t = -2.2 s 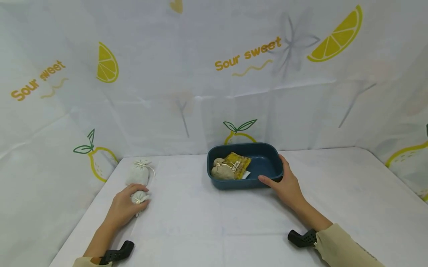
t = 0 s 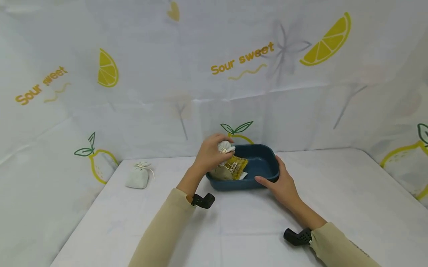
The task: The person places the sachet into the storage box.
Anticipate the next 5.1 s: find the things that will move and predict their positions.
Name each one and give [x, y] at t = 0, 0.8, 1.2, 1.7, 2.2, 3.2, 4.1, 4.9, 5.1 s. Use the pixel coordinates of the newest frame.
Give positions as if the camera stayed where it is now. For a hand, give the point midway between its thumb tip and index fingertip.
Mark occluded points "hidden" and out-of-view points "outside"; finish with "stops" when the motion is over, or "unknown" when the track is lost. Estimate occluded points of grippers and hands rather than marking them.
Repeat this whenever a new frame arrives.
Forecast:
pale gray drawstring sachet: [225, 151] [249, 154] [254, 162] [257, 164] [256, 167] [250, 165] stops
left hand: [239, 149] [263, 153] [267, 164] [269, 168] [270, 158] [227, 147] [168, 149] [158, 170] [156, 172]

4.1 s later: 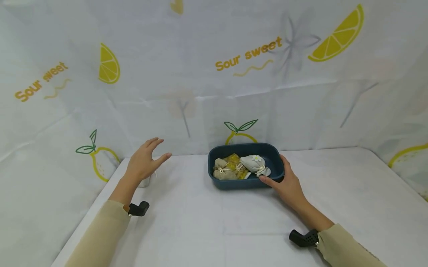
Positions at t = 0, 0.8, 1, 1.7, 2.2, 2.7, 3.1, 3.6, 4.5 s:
pale gray drawstring sachet: [144, 180] [144, 180] [146, 172] [145, 171] [151, 160] [174, 149] [201, 144] [227, 144] [233, 157]
left hand: [171, 148] [160, 168] [159, 170] [154, 169] [162, 157] [187, 145] [213, 141] [239, 140] [244, 156]

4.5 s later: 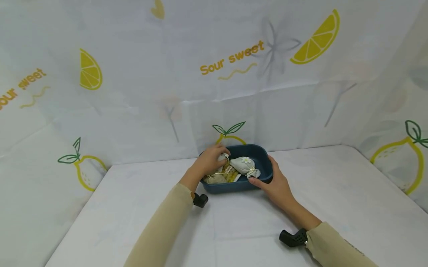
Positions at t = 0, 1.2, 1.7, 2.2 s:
left hand: [234, 158] [231, 159] [220, 152] [203, 158]

